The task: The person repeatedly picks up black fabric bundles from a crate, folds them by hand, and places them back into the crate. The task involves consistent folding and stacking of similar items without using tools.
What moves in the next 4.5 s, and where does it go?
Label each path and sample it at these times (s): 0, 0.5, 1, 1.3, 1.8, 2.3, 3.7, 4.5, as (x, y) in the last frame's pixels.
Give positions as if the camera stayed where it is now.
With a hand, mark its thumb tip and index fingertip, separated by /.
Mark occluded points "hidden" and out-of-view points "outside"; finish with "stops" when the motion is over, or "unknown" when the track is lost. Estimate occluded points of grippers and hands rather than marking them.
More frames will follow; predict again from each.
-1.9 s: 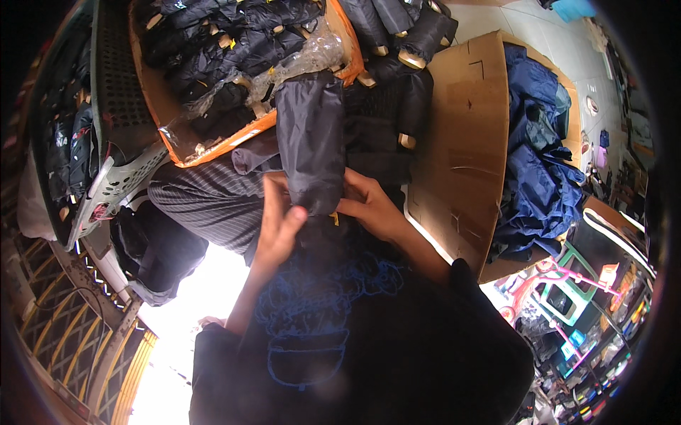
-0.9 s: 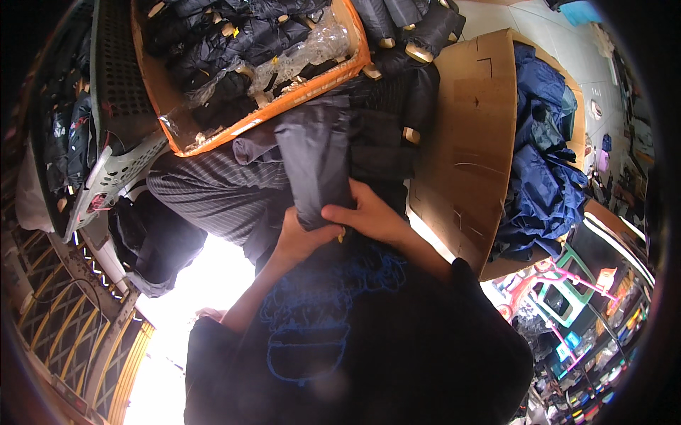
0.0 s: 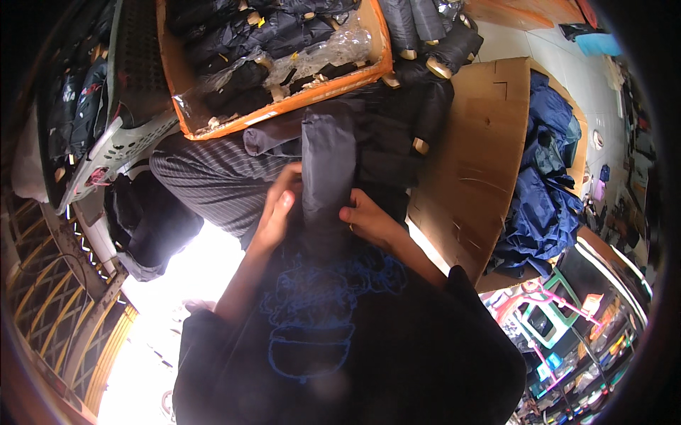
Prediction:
folded black umbrella in fabric sleeve: (327, 178) (292, 134) (278, 126) (259, 123) (234, 115) (251, 120) (254, 122) (235, 101)
left hand: (298, 191)/(315, 180) (315, 158)/(320, 128) (317, 162)/(310, 118) (268, 154)/(302, 104) (269, 183)/(287, 106) (299, 192)/(307, 146) (238, 132)/(246, 95) (287, 147)/(281, 90)
right hand: (330, 211)/(318, 202) (311, 208)/(318, 167) (311, 192)/(320, 140) (309, 171)/(301, 148) (297, 179)/(289, 159) (303, 180)/(290, 162) (290, 169)/(294, 146) (303, 153)/(302, 122)

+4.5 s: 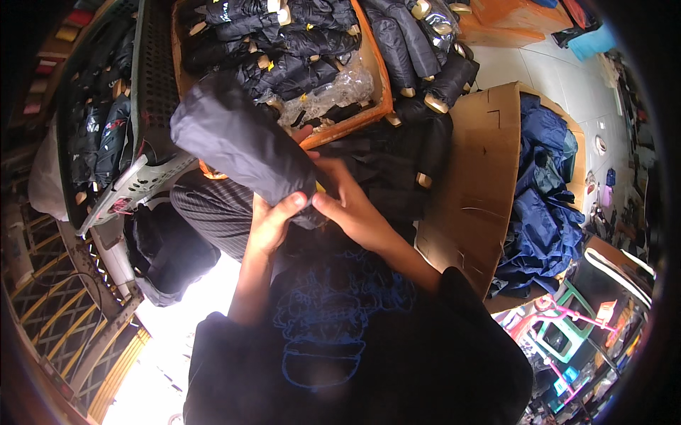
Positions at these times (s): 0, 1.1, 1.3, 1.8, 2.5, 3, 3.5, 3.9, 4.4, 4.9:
folded black umbrella in fabric sleeve: (252, 149) (240, 138) (236, 144) (247, 151) (298, 119) (299, 115) (292, 141) (326, 132) (315, 141) (318, 132)
left hand: (299, 193)/(293, 138) (264, 188)/(281, 136) (285, 189)/(281, 138) (315, 200)/(310, 155) (303, 167)/(299, 165) (303, 171)/(287, 155) (296, 167)/(271, 152) (317, 182)/(315, 171) (320, 194)/(320, 192) (311, 183)/(311, 173)
right hand: (314, 196)/(312, 166) (304, 200)/(301, 189) (303, 197)/(302, 190) (308, 189)/(309, 167) (315, 181)/(332, 179) (321, 172)/(339, 163) (339, 192)/(337, 164) (353, 142)/(315, 144) (347, 144)/(316, 146) (332, 148)/(326, 136)

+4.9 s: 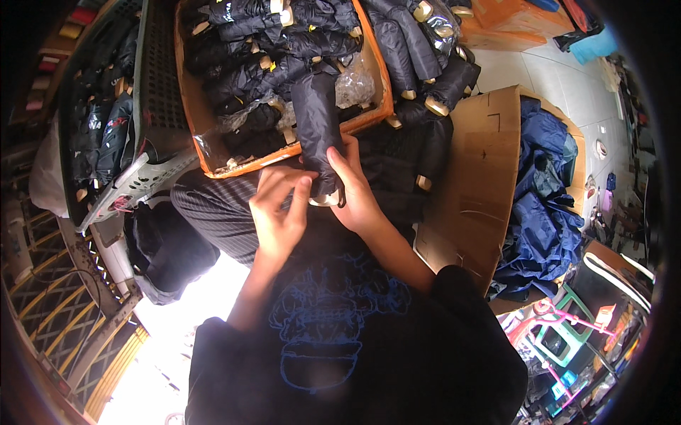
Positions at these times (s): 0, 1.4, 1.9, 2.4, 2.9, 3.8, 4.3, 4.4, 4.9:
folded black umbrella in fabric sleeve: (318, 133) (328, 130) (316, 132) (309, 125) (328, 117) (444, 50) stops
empty black fabric sleeve: hidden hidden hidden hidden hidden (303, 177) (315, 173) (326, 175) (312, 162)
left hand: (311, 183)/(310, 174) (314, 183)/(313, 178) (314, 196)/(301, 158) (224, 151)/(254, 163) (261, 147)/(285, 150) (304, 185)/(304, 183) (311, 186)/(311, 176) (311, 182)/(310, 176) (277, 180)/(279, 170)
right hand: (331, 150)/(326, 138) (343, 145)/(322, 138) (306, 159)/(303, 141) (302, 151)/(303, 124) (299, 154)/(304, 134) (441, 53)/(460, 54) (395, 180)/(402, 172) (369, 191)/(377, 172) (346, 138)/(350, 142)

